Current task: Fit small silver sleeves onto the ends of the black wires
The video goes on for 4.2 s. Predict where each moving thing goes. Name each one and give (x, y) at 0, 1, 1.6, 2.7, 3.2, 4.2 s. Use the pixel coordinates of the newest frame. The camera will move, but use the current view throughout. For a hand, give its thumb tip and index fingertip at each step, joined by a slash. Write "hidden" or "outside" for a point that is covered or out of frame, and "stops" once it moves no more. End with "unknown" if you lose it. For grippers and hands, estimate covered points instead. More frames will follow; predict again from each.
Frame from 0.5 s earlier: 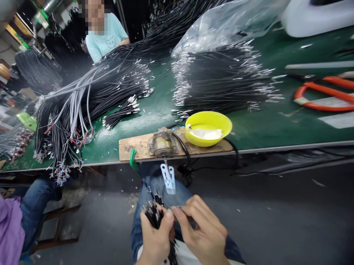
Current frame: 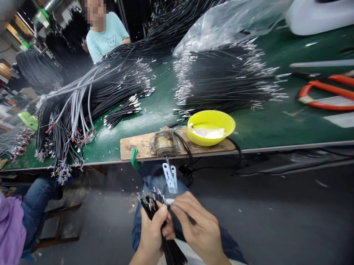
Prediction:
bundle of black wires: (161, 228) (156, 217) (145, 207) (161, 226) (162, 234) (164, 229)
left hand: (163, 205)/(163, 217) (175, 213)/(171, 215) (168, 199)/(163, 203) (178, 218)/(172, 221) (171, 213)/(169, 220) (169, 208)/(166, 214)
right hand: (176, 203)/(171, 214) (183, 209)/(179, 213) (165, 164)/(174, 181) (179, 191)/(185, 208) (169, 207)/(169, 211) (175, 199)/(177, 216)

